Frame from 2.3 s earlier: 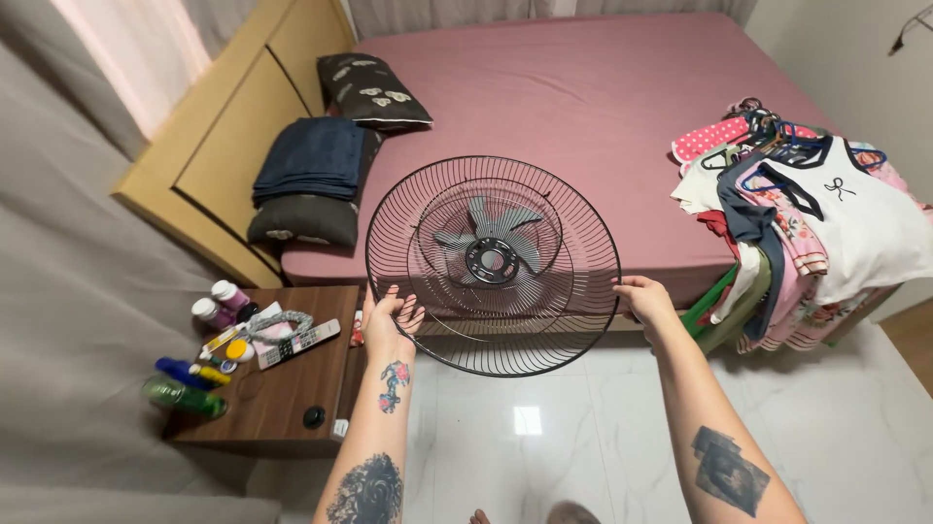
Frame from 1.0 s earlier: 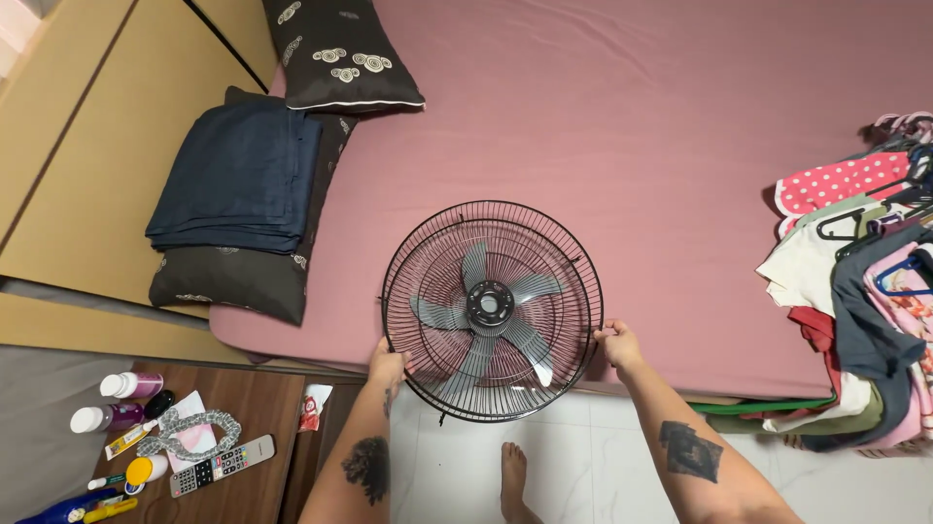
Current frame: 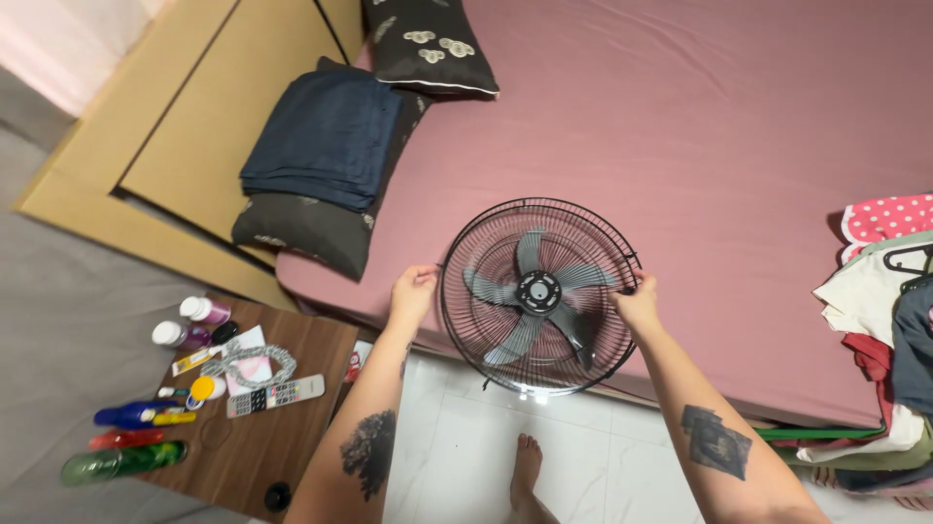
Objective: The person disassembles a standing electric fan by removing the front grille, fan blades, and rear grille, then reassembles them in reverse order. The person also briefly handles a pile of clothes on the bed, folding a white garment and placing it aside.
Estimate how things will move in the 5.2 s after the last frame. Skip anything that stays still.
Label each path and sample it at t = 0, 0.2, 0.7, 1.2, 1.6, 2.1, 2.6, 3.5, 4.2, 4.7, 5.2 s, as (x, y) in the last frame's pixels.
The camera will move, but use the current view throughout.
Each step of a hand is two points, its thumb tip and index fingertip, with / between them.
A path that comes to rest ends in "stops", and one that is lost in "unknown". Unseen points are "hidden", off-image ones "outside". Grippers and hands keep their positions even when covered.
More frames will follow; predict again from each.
black notched lock nut: hidden (567, 274) (361, 355) (284, 426) (284, 430) (239, 490) stops
left hand: (432, 278)/(434, 269) (381, 295)/(382, 285) (107, 474)/(113, 482) (176, 482)/(182, 474) (178, 470)/(183, 463) outside outside outside outside outside outside
right hand: (611, 298)/(638, 273) (550, 280)/(582, 262) (359, 348)/(383, 320) (293, 427)/(312, 398) (298, 433)/(309, 399) (212, 455)/(221, 414) outside outside outside outside unknown

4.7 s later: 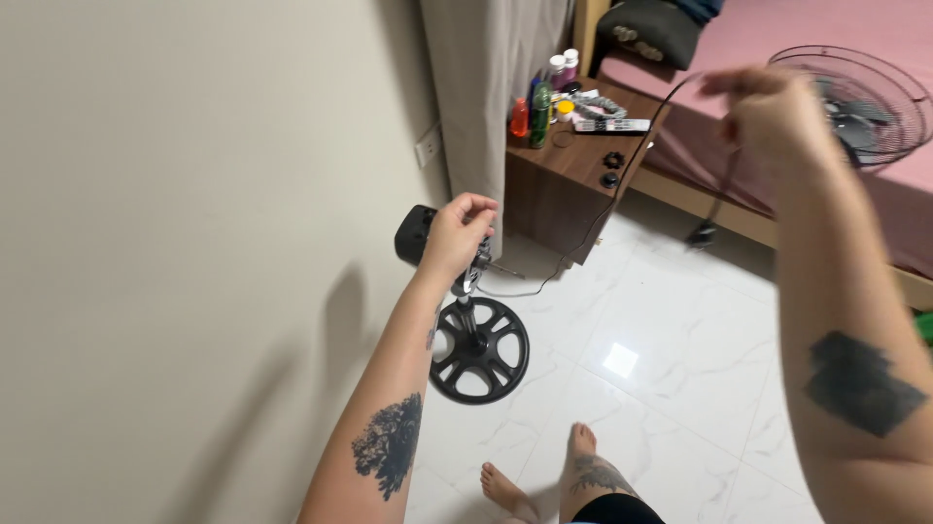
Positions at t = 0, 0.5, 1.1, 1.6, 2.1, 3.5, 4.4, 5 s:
black power cord: (630, 167) (778, 176) outside (853, 272) (699, 299) (617, 247) (591, 208) (514, 246)
left hand: (491, 214)/(496, 209) (668, 258)/(644, 215) (899, 273)/(872, 276) (875, 252)/(851, 251) (894, 388)/(887, 375) (543, 186)/(546, 185) (568, 299)/(570, 302) (450, 224)/(458, 227)
right hand: (731, 101)/(708, 89) outside outside outside (791, 338)/(763, 334) (670, 259)/(664, 269) (641, 100)/(645, 82) (520, 203)/(515, 152)

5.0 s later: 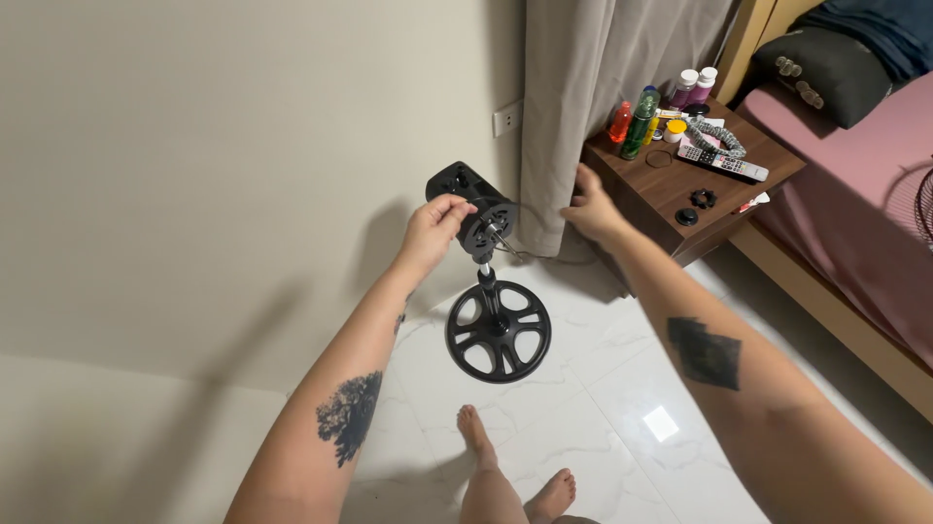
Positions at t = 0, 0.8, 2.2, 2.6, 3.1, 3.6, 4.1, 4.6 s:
black power cord: (532, 250) (481, 214) (454, 273) stops
left hand: (466, 207)/(474, 213) (443, 246)/(449, 252) (505, 139)/(501, 157) (510, 143)/(508, 181) (473, 223)/(472, 224) (436, 231)/(443, 233) (443, 244)/(413, 271) (500, 233)/(470, 273)
right hand: (560, 215)/(574, 166) (529, 196)/(526, 194) (699, 157)/(703, 181) (719, 146)/(723, 168) (622, 228)/(617, 226) (571, 210)/(561, 211) (564, 222)/(568, 262) (797, 342)/(720, 371)

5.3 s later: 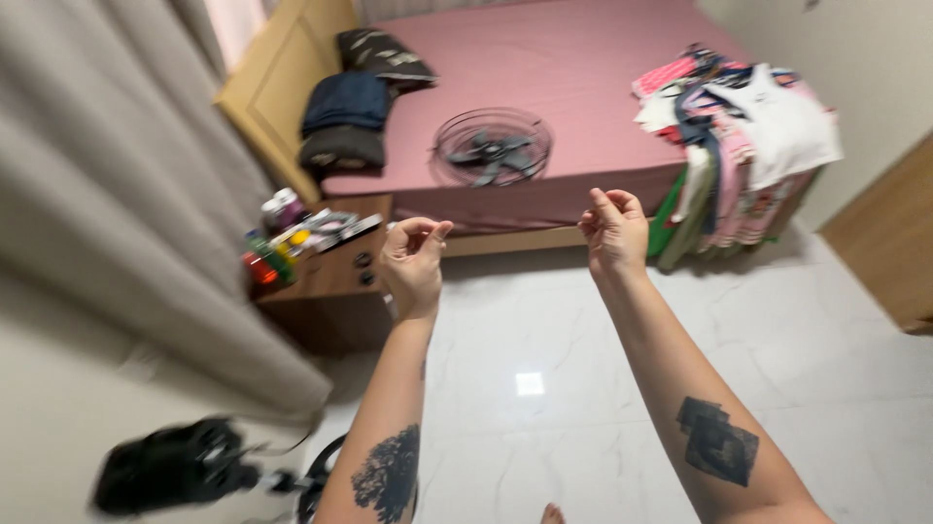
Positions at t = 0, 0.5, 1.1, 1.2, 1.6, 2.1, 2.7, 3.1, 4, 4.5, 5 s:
black wire rear fan grille: (493, 146) (493, 146) (493, 146) (493, 146) (493, 146) (493, 146) (493, 146) (487, 130) (453, 132) stops
black front fan grille with clips: (493, 153) (493, 153) (493, 153) (493, 153) (493, 153) (493, 153) (493, 153) (486, 133) (452, 135) stops
grey five-blade fan propeller: (491, 153) (491, 153) (491, 153) (491, 153) (491, 153) (491, 153) (491, 153) (484, 135) (450, 143) stops
left hand: (443, 221)/(435, 225) (553, 154)/(555, 144) (517, 69)/(523, 67) (512, 56)/(514, 48) (504, 54)/(505, 58) (467, 100)/(461, 100) (452, 168)/(445, 180) (457, 171)/(440, 178) (429, 173)/(408, 172) (427, 167)/(408, 166) (422, 141)/(400, 136)
right hand: (600, 190)/(610, 193) (667, 135)/(661, 131) (644, 61)/(636, 80) (636, 50)/(628, 57) (593, 49)/(596, 51) (552, 68)/(555, 76) (546, 120)/(547, 121) (540, 135)/(544, 139) (509, 148)/(505, 141) (507, 147)/(503, 142) (510, 139)/(513, 142)

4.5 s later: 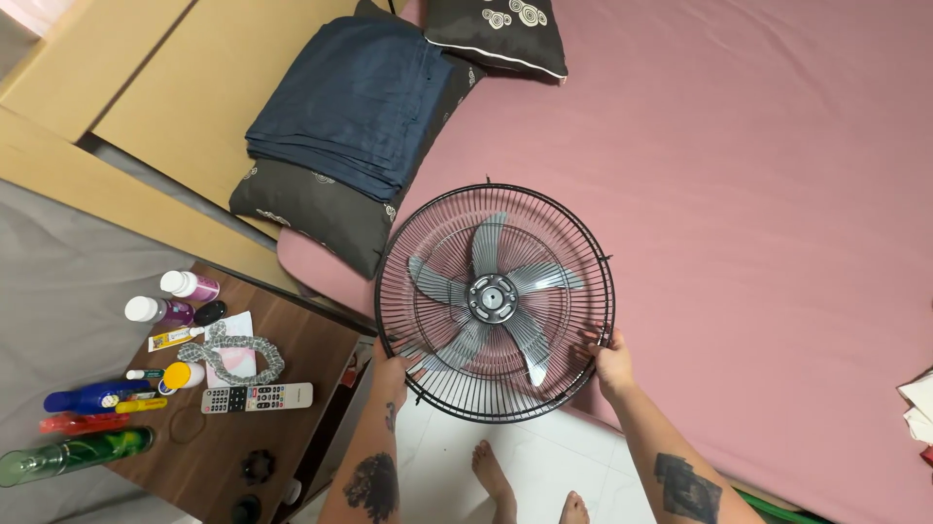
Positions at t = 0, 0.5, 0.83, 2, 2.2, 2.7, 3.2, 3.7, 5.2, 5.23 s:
black wire rear fan grille: (494, 301) (502, 297) (516, 288) (516, 288) hidden hidden hidden hidden hidden hidden
black front fan grille with clips: (493, 303) (500, 298) (513, 293) (513, 293) hidden hidden hidden hidden hidden hidden
left hand: (409, 364)/(389, 328) (419, 318)/(378, 300) (489, 248)/(481, 247) outside outside outside outside outside outside outside
right hand: (591, 348)/(593, 327) (605, 342)/(612, 334) (718, 323)/(720, 320) outside outside outside outside outside outside outside

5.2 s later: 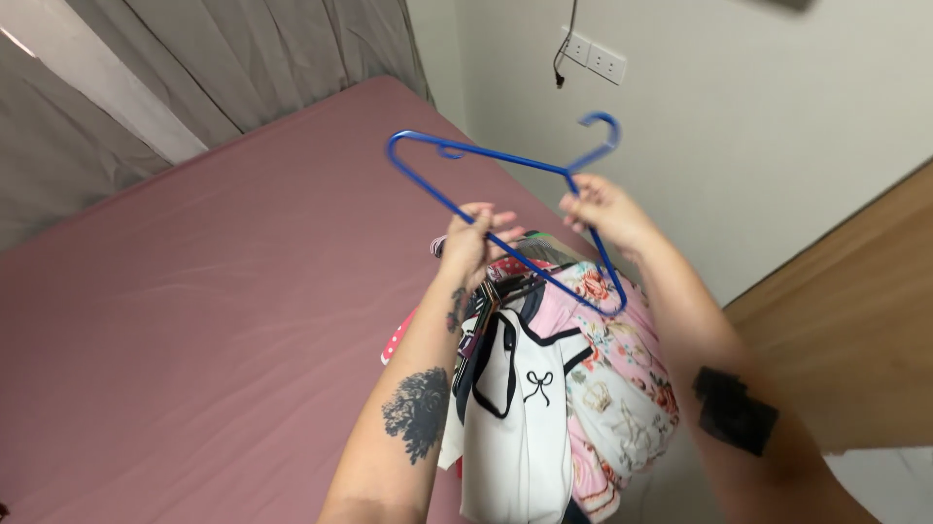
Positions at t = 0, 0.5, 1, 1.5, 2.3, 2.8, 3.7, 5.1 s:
blue plastic hanger: (528, 204) (453, 209) (426, 197) stops
white tank top with black trim: (520, 418) (520, 418) (520, 418) (519, 426) (507, 321) (512, 328) (881, 173) (562, 380)
left hand: (485, 209)/(489, 207) (425, 210)/(427, 215) (431, 247)/(430, 247) (490, 390)/(478, 387) (486, 373)/(488, 337) (477, 347)/(484, 334) (721, 9)/outside (455, 435)/(467, 419)
right hand: (567, 203)/(565, 184) (558, 232)/(548, 233) (500, 223)/(505, 218) (554, 356)/(568, 371) (564, 361)/(571, 343) (567, 363)/(575, 357) outside (699, 449)/(704, 433)

